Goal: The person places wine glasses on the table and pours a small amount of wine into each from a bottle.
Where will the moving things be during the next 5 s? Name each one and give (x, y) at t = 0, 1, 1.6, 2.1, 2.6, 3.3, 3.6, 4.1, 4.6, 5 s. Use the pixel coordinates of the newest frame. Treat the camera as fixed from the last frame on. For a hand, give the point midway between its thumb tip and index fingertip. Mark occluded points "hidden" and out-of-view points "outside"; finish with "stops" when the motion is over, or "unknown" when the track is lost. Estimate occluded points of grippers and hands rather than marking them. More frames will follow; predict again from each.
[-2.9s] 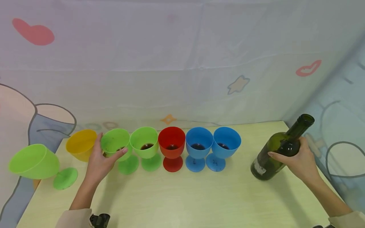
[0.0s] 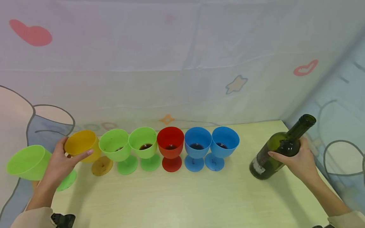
yellow plastic goblet: (88, 151) (86, 153) (82, 162) (91, 167) (110, 173) (138, 174) (151, 175) (172, 174) (184, 177) (191, 183)
dark green wine bottle: (277, 151) (278, 151) (275, 152) (267, 153) (262, 155) (262, 155) (260, 155) (254, 162) (259, 160) (261, 158)
left hand: (83, 141) (81, 143) (78, 151) (89, 157) (109, 162) (139, 165) (152, 167) (174, 166) (186, 171) (192, 177)
right hand: (275, 142) (275, 142) (272, 143) (261, 149) (256, 152) (254, 152) (252, 153) (245, 160) (242, 163) (241, 161)

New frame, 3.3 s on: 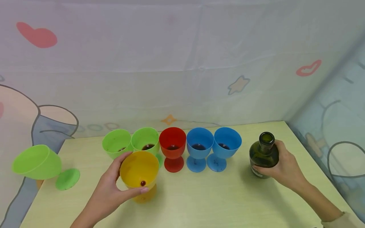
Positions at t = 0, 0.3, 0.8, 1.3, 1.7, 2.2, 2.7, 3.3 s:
yellow plastic goblet: (140, 174) (153, 175) (174, 174) (186, 177) (193, 183) (195, 185) (193, 184) hidden
dark green wine bottle: (264, 156) (262, 156) (257, 163) (261, 161) (263, 159) (266, 156) (265, 155) hidden
left hand: (141, 165) (154, 167) (176, 167) (188, 172) (194, 178) stops
right hand: (257, 152) (254, 153) (248, 161) (244, 163) (243, 161) (243, 158) (242, 157) unknown

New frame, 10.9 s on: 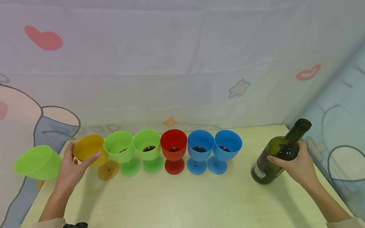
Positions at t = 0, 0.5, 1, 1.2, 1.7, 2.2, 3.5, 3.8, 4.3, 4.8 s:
green plastic goblet: (41, 165) (41, 165) (41, 165) (41, 165) (41, 165) (46, 166) (60, 183) (82, 184) (114, 184) (144, 179)
dark green wine bottle: (277, 156) (277, 156) (278, 157) (278, 157) (277, 157) (277, 157) (275, 156) (273, 157) (271, 158) (267, 159)
left hand: (92, 145) (55, 147) (29, 162) (29, 166) (38, 163) (39, 158) (58, 168) (82, 173) (116, 174) (145, 170)
right hand: (274, 146) (275, 146) (275, 146) (276, 146) (276, 147) (275, 147) (272, 147) (268, 148) (266, 150) (258, 154)

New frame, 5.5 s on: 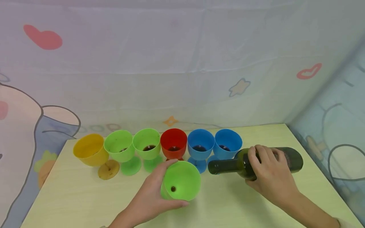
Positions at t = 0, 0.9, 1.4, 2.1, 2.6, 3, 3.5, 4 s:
green plastic goblet: (180, 182) (192, 186) (192, 185) (192, 186) (192, 186) (192, 186) (192, 185) hidden
dark green wine bottle: (261, 163) (270, 154) (275, 151) (277, 149) (277, 149) (274, 152) (271, 155) hidden
left hand: (182, 175) (195, 180) stops

